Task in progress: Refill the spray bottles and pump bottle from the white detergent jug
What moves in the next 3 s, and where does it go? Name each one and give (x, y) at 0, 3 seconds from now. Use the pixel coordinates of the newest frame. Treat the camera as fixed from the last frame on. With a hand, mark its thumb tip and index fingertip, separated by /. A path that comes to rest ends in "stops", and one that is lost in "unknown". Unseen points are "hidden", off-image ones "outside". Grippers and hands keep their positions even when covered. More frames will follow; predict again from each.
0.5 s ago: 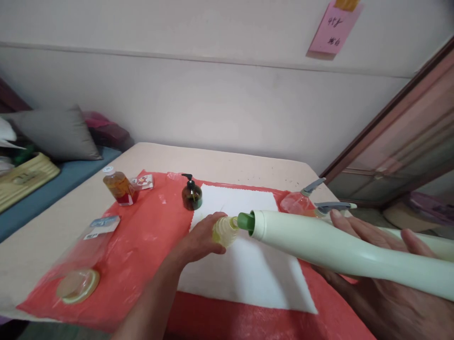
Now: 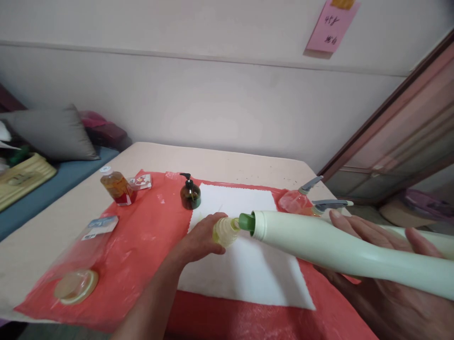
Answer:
right hand: (351, 260)/(322, 220) (351, 262)/(318, 232)

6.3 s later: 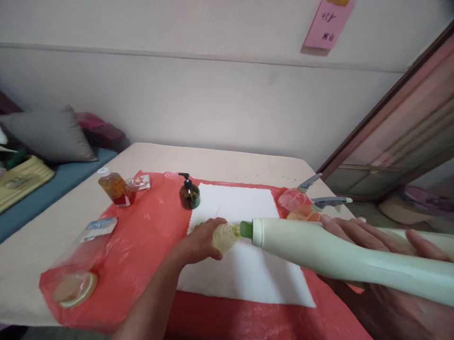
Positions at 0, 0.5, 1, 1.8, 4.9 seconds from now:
white detergent jug: hidden hidden (348, 253) hidden (355, 234)
left hand: (220, 257)/(228, 224) (220, 258)/(227, 225) (219, 258)/(228, 226) (219, 260)/(227, 226) (202, 233)/(215, 225)

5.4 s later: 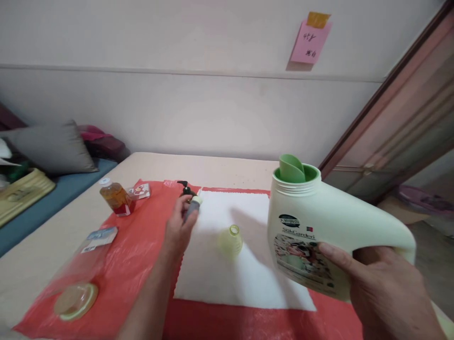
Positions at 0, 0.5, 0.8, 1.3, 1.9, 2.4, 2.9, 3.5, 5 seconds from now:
white detergent jug: (323, 231) (294, 216) (274, 207) (283, 208) stops
ribbed yellow spray bottle: (231, 242) (231, 242) (231, 242) (231, 242) (232, 241) (239, 231) (245, 242) (242, 240) (231, 254)
grey and pale green spray head: (192, 205) (179, 207) (179, 210) (187, 214) (233, 223) (201, 212) (201, 215) (202, 210) (204, 205)
left hand: (194, 210)/(193, 199) (172, 200)/(168, 193) (182, 203)/(177, 196) (191, 209)/(188, 197) (231, 227)/(236, 217) (207, 209)/(203, 198) (203, 216)/(202, 200) (202, 212)/(204, 200) (208, 210)/(206, 199)
right hand: (315, 236)/(331, 225) (286, 222)/(298, 216) (271, 210)/(281, 207) (278, 232)/(291, 223) (226, 255)/(230, 226) (234, 250)/(245, 220) (248, 246)/(244, 229) (243, 246)/(243, 227) (240, 236)/(220, 247)

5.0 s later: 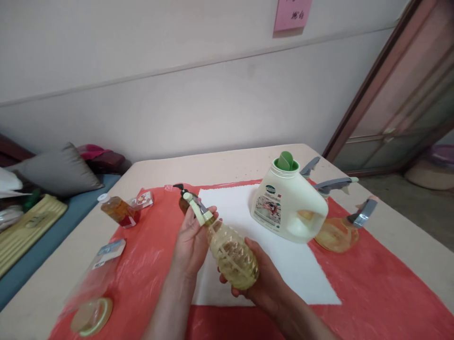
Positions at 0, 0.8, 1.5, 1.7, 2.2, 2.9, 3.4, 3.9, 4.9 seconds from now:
ribbed yellow spray bottle: (233, 257) (225, 253) (227, 249) (231, 244) (230, 255) (229, 253) (235, 275) (418, 262) (393, 231)
grey and pale green spray head: (198, 208) (189, 209) (206, 201) (204, 200) (204, 200) (200, 205) (206, 213) outside (418, 200)
left hand: (202, 214)/(200, 201) (198, 211)/(199, 207) (202, 209)/(220, 211) (198, 210)/(209, 206) (201, 210)/(214, 209) (204, 211)/(213, 211) (212, 221)/(219, 220) (225, 226)/(226, 215) (206, 218)/(206, 216)
right hand: (241, 236)/(222, 250) (233, 246)/(224, 243) (242, 240)/(220, 243) (234, 248)/(233, 231) (241, 237)/(219, 248) (239, 237)/(222, 245) (246, 266)/(222, 259) (443, 269)/(385, 220) (326, 240)/(349, 215)

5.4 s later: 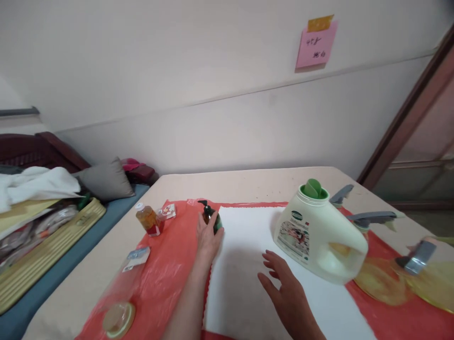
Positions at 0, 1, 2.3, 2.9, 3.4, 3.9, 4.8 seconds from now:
white detergent jug: (317, 236) (317, 236) (317, 236) (317, 236) (317, 230) (316, 233) (313, 271)
dark green pump bottle: (212, 220) (261, 264) (270, 258) (246, 251) (243, 246) (243, 240) (227, 239)
black pump head with tube: (204, 204) (233, 225) (216, 234) (216, 225) stops
left hand: (224, 229)/(217, 212) (238, 232)/(240, 226) (236, 237)/(225, 228) (255, 254)/(238, 232) (253, 259)/(234, 228) (253, 255)/(238, 229) (239, 253)/(221, 227)
right hand: (261, 272)/(262, 256) (284, 252)/(259, 252) (290, 254)/(280, 245) (308, 253)/(310, 249) (310, 235)/(321, 226) (307, 237)/(315, 224) (290, 275)/(308, 239)

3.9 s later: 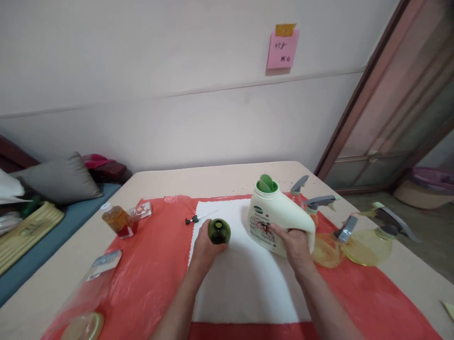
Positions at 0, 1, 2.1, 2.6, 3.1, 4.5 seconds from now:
white detergent jug: (277, 218) (274, 250) (324, 271) stops
dark green pump bottle: (219, 231) (202, 232) (213, 261) (217, 264) stops
left hand: (227, 244)/(214, 221) (213, 244)/(196, 222) (216, 285)/(215, 255) (217, 288)/(218, 250) (219, 288)/(219, 251) (220, 290)/(220, 250)
right hand: (270, 222)/(277, 211) (256, 256)/(271, 224) (282, 273)/(280, 237) (288, 270)/(279, 239) (290, 271)/(278, 239) (296, 270)/(278, 242)

